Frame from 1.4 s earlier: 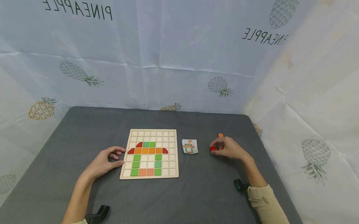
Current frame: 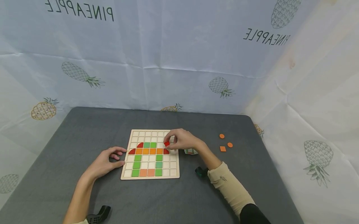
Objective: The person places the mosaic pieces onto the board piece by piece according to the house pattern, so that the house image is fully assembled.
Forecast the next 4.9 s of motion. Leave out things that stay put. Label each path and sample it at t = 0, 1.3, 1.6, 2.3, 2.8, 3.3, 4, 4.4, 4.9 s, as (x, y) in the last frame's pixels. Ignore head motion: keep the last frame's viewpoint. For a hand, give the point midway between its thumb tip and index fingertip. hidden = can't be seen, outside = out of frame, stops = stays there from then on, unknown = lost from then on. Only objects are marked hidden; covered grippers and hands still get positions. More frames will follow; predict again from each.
red quarter-circle tile: (167, 144) (159, 145) stops
right hand: (165, 147) (159, 147) (162, 146) (183, 138) (201, 140) (216, 145) (223, 152) (223, 152) (219, 149)

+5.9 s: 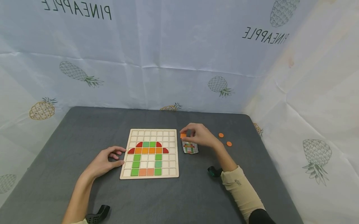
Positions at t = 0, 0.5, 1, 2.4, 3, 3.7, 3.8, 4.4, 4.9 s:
orange square tile: (183, 136) (166, 136) (154, 139) stops
right hand: (181, 138) (163, 138) (150, 140) (160, 135) (185, 129) (211, 132) (213, 132) (221, 136) (222, 137)

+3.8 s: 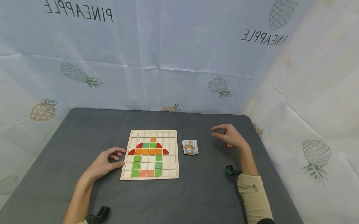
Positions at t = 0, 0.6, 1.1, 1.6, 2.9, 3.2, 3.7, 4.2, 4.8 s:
orange round tile: (221, 136) (221, 136) (221, 136) (219, 135) (184, 128) (174, 129) (160, 132) (154, 133) (154, 134)
right hand: (213, 133) (221, 137) (222, 138) (220, 136) (183, 130) (172, 131) (157, 134) (152, 135) (154, 133)

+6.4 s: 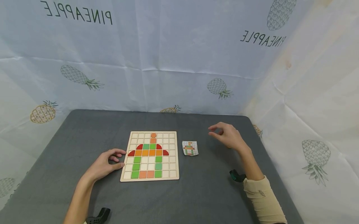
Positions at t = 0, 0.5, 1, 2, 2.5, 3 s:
orange round tile: (229, 145) (229, 145) (229, 146) (193, 130) (174, 130) (163, 133)
right hand: (210, 133) (226, 145) (228, 148) (191, 133) (172, 132) (160, 135)

